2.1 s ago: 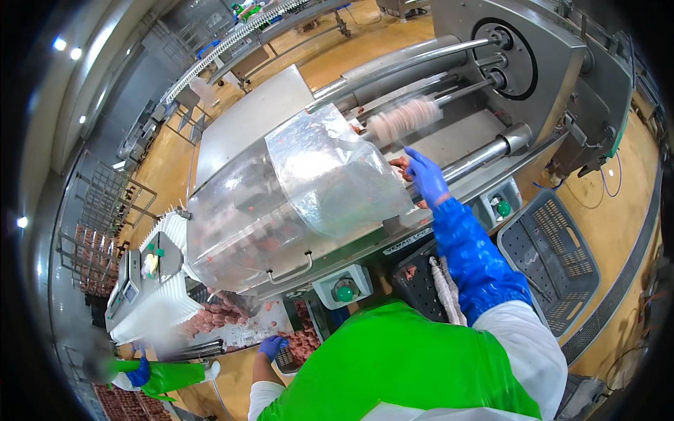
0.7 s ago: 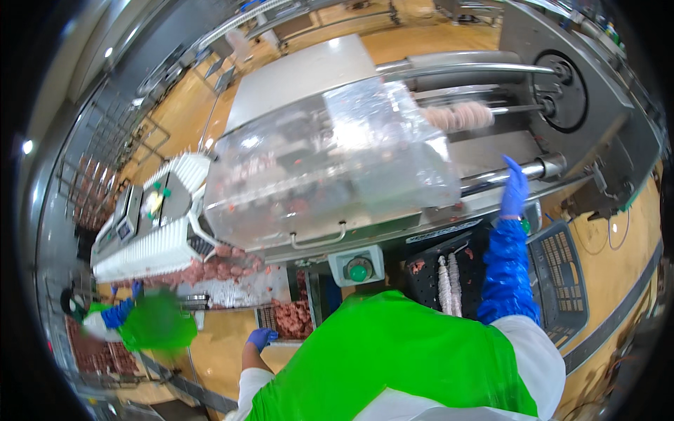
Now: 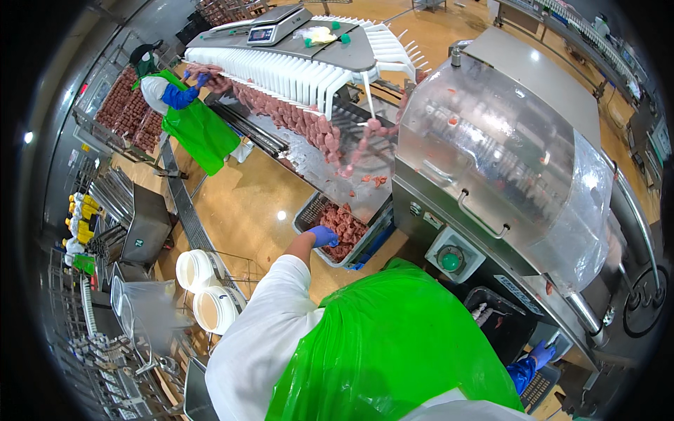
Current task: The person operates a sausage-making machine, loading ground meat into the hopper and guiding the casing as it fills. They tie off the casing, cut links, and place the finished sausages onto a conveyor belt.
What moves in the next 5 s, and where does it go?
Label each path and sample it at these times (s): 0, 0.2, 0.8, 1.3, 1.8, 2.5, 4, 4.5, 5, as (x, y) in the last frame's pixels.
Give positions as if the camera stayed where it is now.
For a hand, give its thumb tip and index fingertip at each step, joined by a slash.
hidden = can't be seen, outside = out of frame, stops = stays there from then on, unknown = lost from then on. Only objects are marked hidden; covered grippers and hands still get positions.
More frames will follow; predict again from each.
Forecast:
left hand: (337, 239)/(335, 243) (322, 249)/(320, 254) (326, 210)/(325, 215) (326, 215)/(325, 223) (326, 233)/(325, 237) (320, 252)/(319, 259) (327, 153)/(326, 148) (333, 141)/(337, 144) (325, 164)/(323, 161)
right hand: (547, 339)/(556, 341) (536, 346)/(537, 349) (542, 337)/(550, 333) (540, 337)/(547, 334) (546, 327)/(555, 325) (551, 322)/(562, 329) (549, 328)/(559, 329) (525, 340)/(536, 342) (528, 341)/(538, 343)

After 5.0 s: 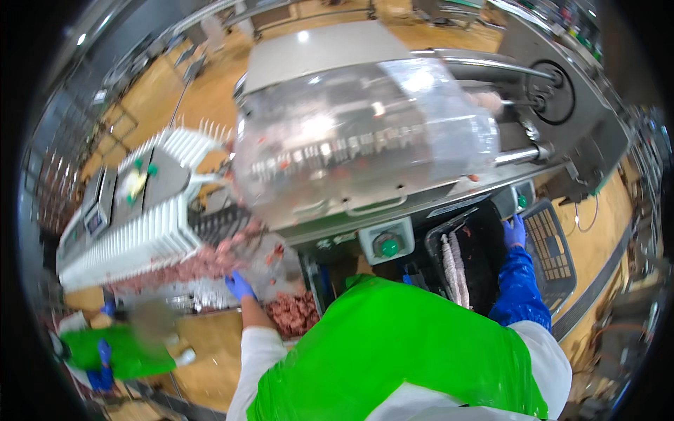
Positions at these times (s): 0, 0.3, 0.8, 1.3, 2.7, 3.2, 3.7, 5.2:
left hand: (234, 268)/(231, 267) (266, 297)/(261, 297) (258, 316)/(258, 316) (263, 343)/(262, 340) (295, 314)/(297, 316) (294, 307)/(296, 310) (317, 298)/(319, 299) (365, 253)/(364, 262)
right hand: (508, 222)/(517, 215) (502, 174)/(502, 164) (465, 112)/(465, 115) (479, 130)/(477, 123) (515, 198)/(529, 188) (505, 178)/(517, 160) (525, 185)/(532, 177) (530, 147)/(534, 142)

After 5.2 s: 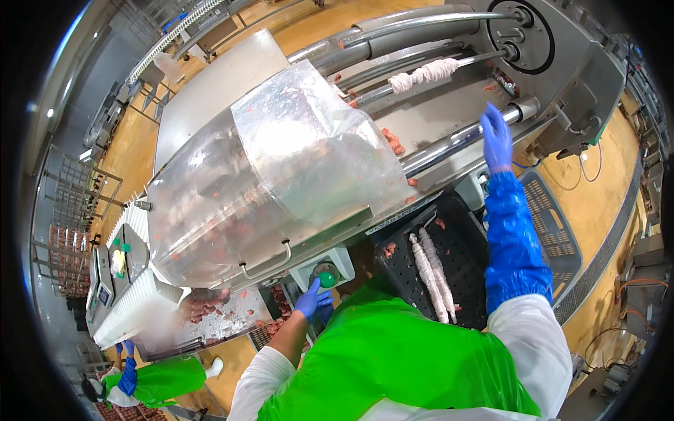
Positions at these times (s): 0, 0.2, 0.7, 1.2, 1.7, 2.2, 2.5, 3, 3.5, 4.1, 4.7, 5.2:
metal rod loaded with pale sausage casing: (438, 273) (438, 273) (438, 273) (438, 273) (438, 273) (438, 273) (438, 273) (438, 273) (438, 273) (430, 274) (444, 260) (445, 261)
short bunched sausage casing: (423, 75) (423, 73) (415, 79) (413, 81) (410, 83) stops
left hand: (316, 280)/(323, 284) (316, 281)/(325, 289) (316, 285)/(328, 295) (313, 283)/(325, 292) (310, 286)/(319, 291) (316, 285)/(333, 291) (319, 283)/(334, 291) (318, 285)/(338, 291) (310, 295)/(320, 300) (280, 332)/(282, 327) (282, 329)/(283, 326) (290, 332)/(289, 330)
right hand: (484, 118)/(489, 107) (458, 57)/(447, 58) (454, 62)/(437, 60) (497, 125)/(497, 115) (487, 178)/(507, 158) (490, 187)/(505, 166) (490, 189)/(504, 168) (491, 190)/(503, 168) (492, 200)/(500, 191) (441, 314)/(448, 312) (452, 299)/(463, 296) (449, 296)/(451, 299)

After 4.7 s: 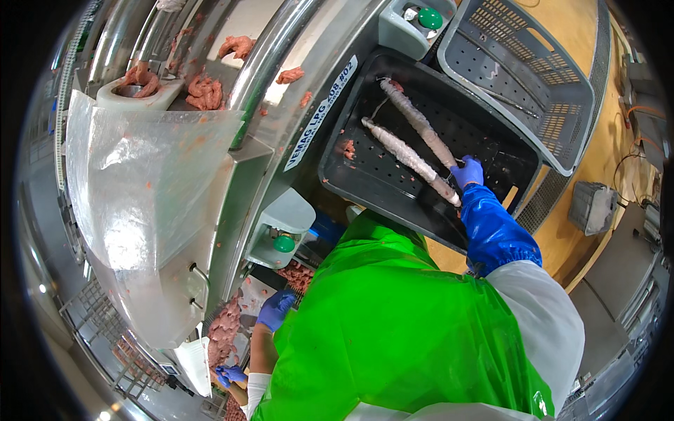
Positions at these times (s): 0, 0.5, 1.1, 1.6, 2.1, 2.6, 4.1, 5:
metal rod loaded with pale sausage casing: (423, 126) (424, 127) (431, 117) (435, 126) (462, 172) (507, 205) (360, 207) (363, 200)
left hand: (291, 300)/(291, 295) (297, 303)/(296, 299) (385, 182)/(383, 170) (383, 128)/(380, 127) (450, 118)/(461, 131) (413, 168)/(379, 108) (319, 313)/(307, 306) (327, 299)/(318, 295)
right hand: (453, 169)/(464, 160) (448, 169)/(452, 170) (470, 151)/(474, 149) (476, 176)/(480, 172) (486, 250)/(489, 234) (559, 279)/(567, 265) (528, 37)/(471, 28) (480, 94)/(435, 91)

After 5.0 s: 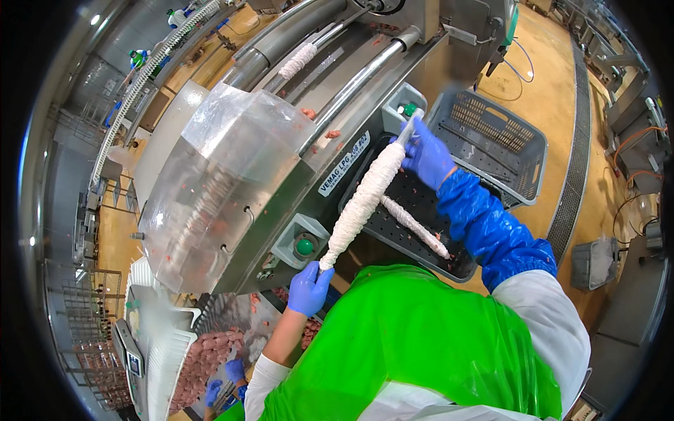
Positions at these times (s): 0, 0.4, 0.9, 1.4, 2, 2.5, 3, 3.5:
metal rod loaded with pale sausage casing: (366, 200) (370, 191) (296, 172) (186, 136) (189, 127) (183, 132) (188, 134) (183, 140)
left hand: (332, 270)/(325, 272) (340, 269)/(336, 270) (268, 252)/(255, 244) (161, 195)/(155, 194) (163, 179)/(159, 172) stops
right hand: (415, 123)/(398, 129) (411, 117)/(397, 124) (345, 86)/(327, 98) (226, 75)/(233, 84) (234, 68)/(236, 75) (214, 97)/(210, 88) (278, 35)/(268, 27) (242, 69)/(236, 64)

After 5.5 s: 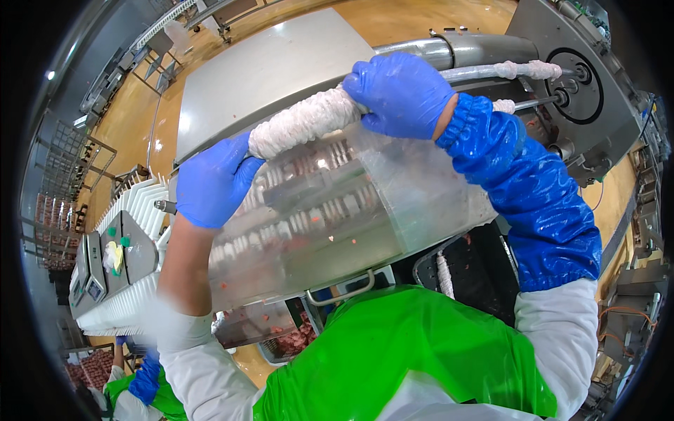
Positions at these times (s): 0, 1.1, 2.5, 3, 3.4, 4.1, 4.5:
right hand: (372, 114)/(359, 90) (508, 75)/(505, 64) (380, 101)/(375, 85) (385, 102)/(378, 85) (511, 77)/(511, 63) (490, 77)/(489, 63) (383, 119)/(363, 86)

